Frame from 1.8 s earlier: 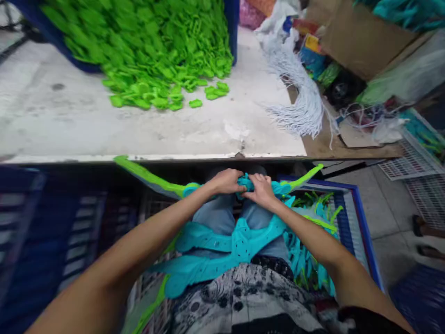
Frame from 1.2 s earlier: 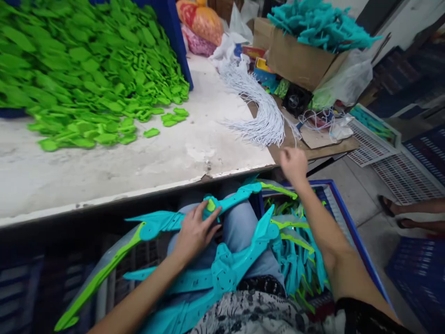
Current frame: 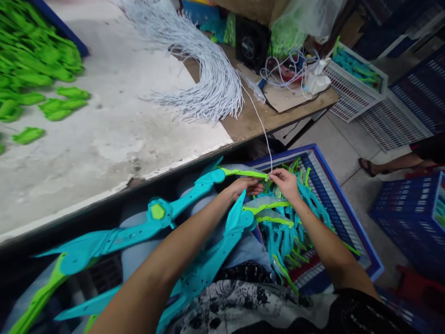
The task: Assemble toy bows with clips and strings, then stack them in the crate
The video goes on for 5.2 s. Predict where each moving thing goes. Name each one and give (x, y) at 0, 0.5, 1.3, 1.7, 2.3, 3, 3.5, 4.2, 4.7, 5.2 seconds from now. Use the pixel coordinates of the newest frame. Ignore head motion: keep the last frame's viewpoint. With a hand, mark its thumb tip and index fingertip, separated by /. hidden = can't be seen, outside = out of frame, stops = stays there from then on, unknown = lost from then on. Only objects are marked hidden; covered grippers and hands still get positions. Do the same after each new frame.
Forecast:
teal and green toy bow: (159, 214) (159, 213) (175, 206) (165, 212) (148, 222) (123, 240) (112, 266) (102, 278) (75, 304) (58, 304)
white string: (261, 125) (248, 136) (166, 236) outside outside (28, 317) outside outside outside outside
left hand: (258, 181)/(263, 181) (270, 181)/(268, 183) outside/(17, 298) (68, 304)/(80, 306) outside outside outside outside outside outside
right hand: (270, 174)/(270, 175) (266, 180)/(264, 178) (257, 170)/(256, 156) (138, 246)/(115, 241) (159, 227)/(128, 225) (160, 228)/(133, 225) outside outside outside outside

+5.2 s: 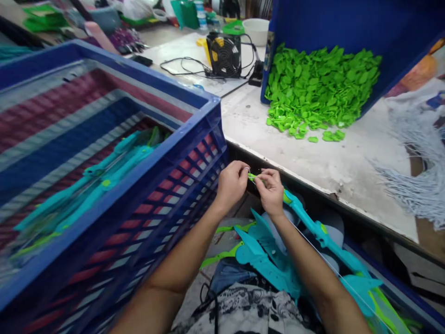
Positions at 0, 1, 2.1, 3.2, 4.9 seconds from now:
teal and green toy bow: (322, 231) (329, 234) (328, 233) (343, 223) (143, 224)
white string: (320, 254) (336, 261) (342, 275) hidden (116, 205)
left hand: (250, 169)/(252, 170) (258, 172)/(252, 176) (257, 187)/(257, 189) (322, 214)/(337, 199) (122, 243)/(128, 230)
right hand: (257, 178)/(255, 179) (260, 176)/(254, 174) (263, 186)/(258, 189) (335, 232)/(330, 216) unknown

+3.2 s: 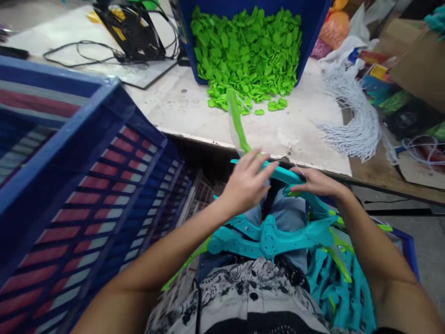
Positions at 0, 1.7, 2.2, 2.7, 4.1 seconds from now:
teal and green toy bow: (289, 179) (89, 253) hidden hidden hidden
teal and green toy bow: (270, 232) (270, 232) (228, 231) (264, 231) (279, 172)
left hand: (266, 176)/(273, 159) (63, 283)/(70, 267) unknown

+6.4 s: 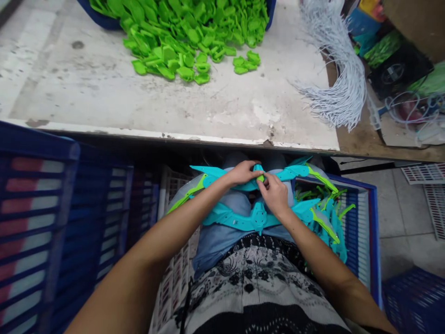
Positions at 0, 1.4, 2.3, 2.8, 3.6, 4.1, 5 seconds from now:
green plastic clip: (261, 178) (259, 178) (263, 178) (260, 178) (258, 179) (256, 168) hidden
green plastic clip: hidden hidden hidden hidden hidden (234, 101) (263, 179)
left hand: (263, 171)/(262, 163) (263, 169)/(263, 165) (263, 166)/(264, 170) (262, 175)/(262, 166) (258, 174)/(257, 159) (256, 182)/(261, 168) (270, 175)/(259, 176)
right hand: (260, 179)/(262, 173) (258, 181)/(263, 182) (260, 182)/(263, 179) (258, 180)/(264, 174) (205, 87)/(205, 87) (229, 98)/(230, 102) (264, 182)/(266, 184)

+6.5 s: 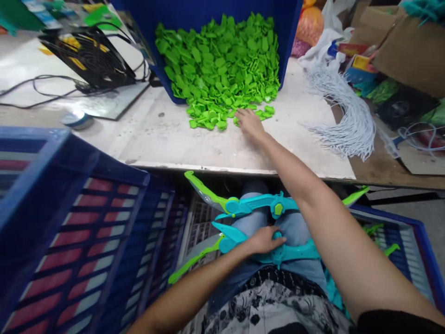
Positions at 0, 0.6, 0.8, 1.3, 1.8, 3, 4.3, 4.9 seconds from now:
teal and green toy bow: (278, 248) (276, 245) (278, 246) (278, 251) (277, 246) (277, 230) stops
green plastic clip: (237, 121) (267, 139) (289, 228) (280, 255) (276, 253) hidden hidden hidden
green plastic clip: hidden (253, 130) (253, 130) (253, 130) (253, 130) (251, 129) (283, 242) (282, 238)
left hand: (286, 240)/(282, 232) (282, 242)/(277, 237) (281, 236)/(279, 241) (284, 241)/(281, 242) (285, 253)/(277, 247) (272, 237)/(273, 232) (280, 231)/(278, 229) (279, 229)/(277, 229)
right hand: (239, 121)/(233, 117) (266, 144)/(263, 136) (289, 236)/(282, 220) (281, 258)/(286, 239) (276, 252)/(282, 223) (249, 125)/(251, 132) (284, 239)/(277, 237) (280, 234)/(277, 233)

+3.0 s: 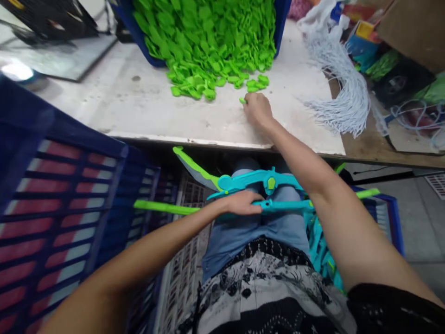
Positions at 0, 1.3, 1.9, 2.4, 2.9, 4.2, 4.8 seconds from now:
teal and green toy bow: (271, 180) (271, 180) (271, 180) (271, 180) (271, 180) (271, 180) (262, 186)
teal and green toy bow: (268, 205) (273, 207) (271, 206) (272, 204) (271, 204) (278, 225) (266, 222)
green plastic clip: (243, 100) (273, 215) (272, 211) (273, 210) hidden hidden hidden
left hand: (262, 210)/(264, 207) (270, 205)/(269, 204) (269, 203)/(268, 204) (273, 208)/(266, 204) (275, 209)/(266, 202) (278, 235)/(280, 215) (262, 238)/(272, 223)
right hand: (240, 96)/(243, 105) (274, 213)/(267, 212) (270, 208)/(268, 208) (271, 214)/(273, 194) (269, 213)/(270, 196) (289, 200)/(284, 194) (272, 193)/(266, 186)

